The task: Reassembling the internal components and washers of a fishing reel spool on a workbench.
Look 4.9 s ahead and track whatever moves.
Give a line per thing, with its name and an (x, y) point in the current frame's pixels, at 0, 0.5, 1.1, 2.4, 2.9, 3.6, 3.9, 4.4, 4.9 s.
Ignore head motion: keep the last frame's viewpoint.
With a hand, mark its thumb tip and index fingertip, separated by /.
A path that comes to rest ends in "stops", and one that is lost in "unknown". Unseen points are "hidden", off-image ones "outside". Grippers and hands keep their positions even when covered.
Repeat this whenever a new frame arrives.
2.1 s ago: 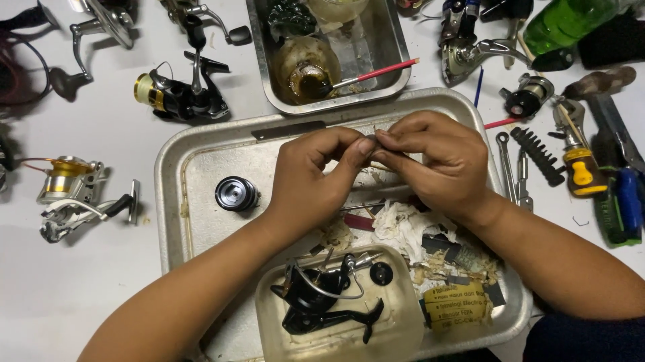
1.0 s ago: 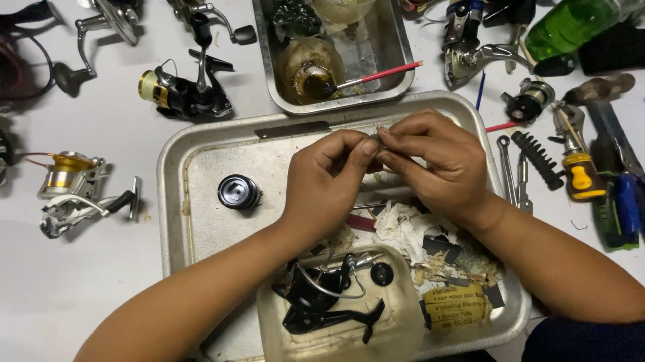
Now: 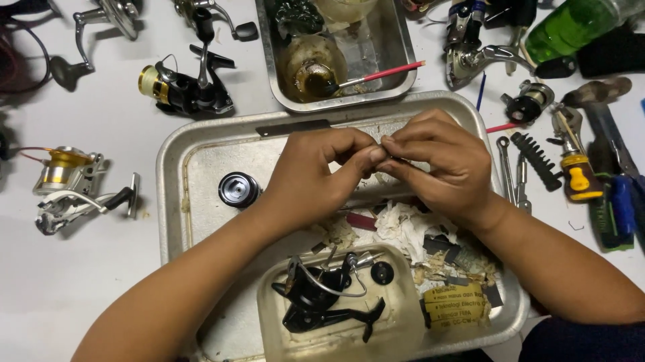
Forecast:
small dark metal washer: (386, 152) (389, 142) (385, 149) (379, 150) (383, 149) (386, 148) (381, 151) (393, 138) (384, 143)
left hand: (381, 146)/(381, 157) (377, 148)/(386, 151) (371, 149)/(377, 155) (375, 154)/(379, 160) (372, 151)/(379, 157) (371, 154)/(380, 157) (373, 152)/(379, 157) (384, 149)/(391, 142) (371, 146)/(377, 147)
right hand: (379, 161)/(384, 149) (385, 153)/(391, 131) (377, 158)/(384, 146) (372, 163)/(377, 144) (376, 160)/(387, 152) (376, 159)/(387, 143) (373, 162)/(379, 144) (382, 147)/(393, 129) (379, 152)/(384, 137)

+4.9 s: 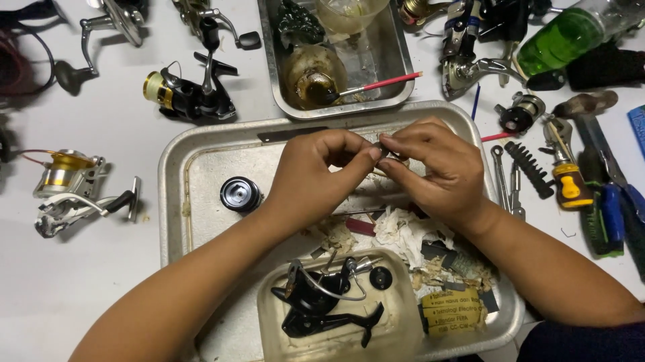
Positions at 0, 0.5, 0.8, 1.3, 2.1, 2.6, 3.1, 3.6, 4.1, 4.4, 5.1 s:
small dark metal washer: (383, 149) (382, 157) (380, 161) (379, 164) (381, 164) (386, 150) (383, 156) stops
left hand: (370, 152)/(376, 153) (371, 157)/(374, 164) (372, 162)/(372, 169) (369, 165)/(368, 173) (369, 167)/(370, 170) (379, 151)/(385, 147) (373, 157)/(380, 161) (373, 156)/(380, 160) (370, 160)/(376, 164) (369, 160)/(377, 164) (374, 156)/(381, 161)
right hand: (378, 157)/(384, 143) (375, 164)/(383, 158) (374, 168)/(381, 160) (375, 172)/(383, 167) (373, 172)/(381, 159) (380, 160)/(390, 145) (377, 163)/(385, 155) (379, 164)/(389, 158) (375, 167)/(381, 156) stops

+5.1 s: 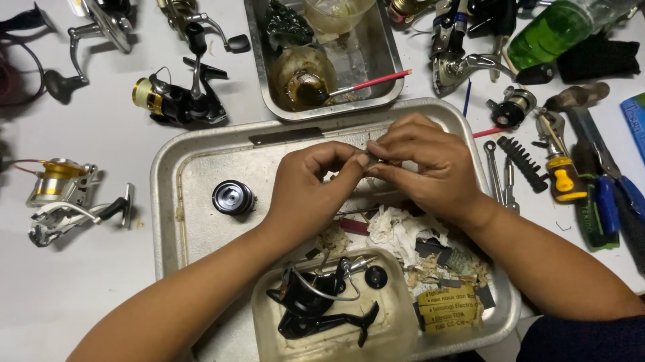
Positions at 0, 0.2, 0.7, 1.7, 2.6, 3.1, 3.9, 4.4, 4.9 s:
right hand: (366, 169)/(371, 153) (367, 167)/(368, 150) (366, 167)/(379, 160) (365, 164)/(368, 152) (365, 168)/(374, 161) (363, 167)/(369, 158) (361, 174)/(369, 163) (367, 163)/(374, 160) (377, 157)/(384, 155)

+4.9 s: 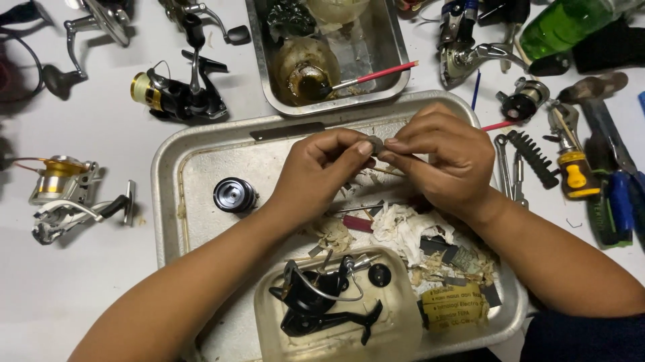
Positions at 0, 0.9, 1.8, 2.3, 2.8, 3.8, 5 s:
left hand: (370, 147)/(379, 147) (379, 158)/(382, 131) (368, 159)/(371, 140) (360, 140)/(356, 133) (359, 147)/(355, 134) (363, 151)/(364, 139) (362, 152)/(365, 164)
right hand: (381, 153)/(388, 151) (385, 154)/(389, 155) (397, 140)/(393, 130) (386, 142)/(385, 135) (378, 148)/(377, 139) (379, 146)/(380, 140) (373, 160)/(375, 154)

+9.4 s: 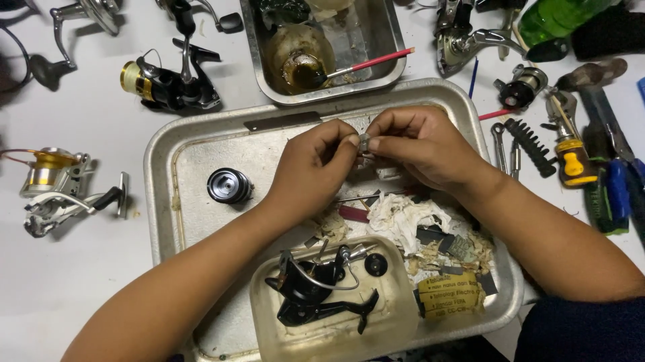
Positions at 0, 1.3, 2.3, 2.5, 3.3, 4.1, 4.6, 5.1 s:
small dark metal washer: (364, 143) (366, 149) (361, 132) (353, 121) (370, 131) (365, 138) stops
left hand: (351, 138)/(360, 150) (357, 150)/(365, 160) (350, 132)/(354, 141) (342, 124)/(348, 133) (363, 138)/(366, 133) (360, 152)/(361, 140) (357, 145)/(361, 141) (358, 144)/(363, 136)
right hand: (367, 144)/(365, 140) (368, 145)/(368, 150) (372, 137)/(370, 130) (372, 135)/(371, 122) (374, 140)/(377, 132) (368, 144)/(365, 145) stops

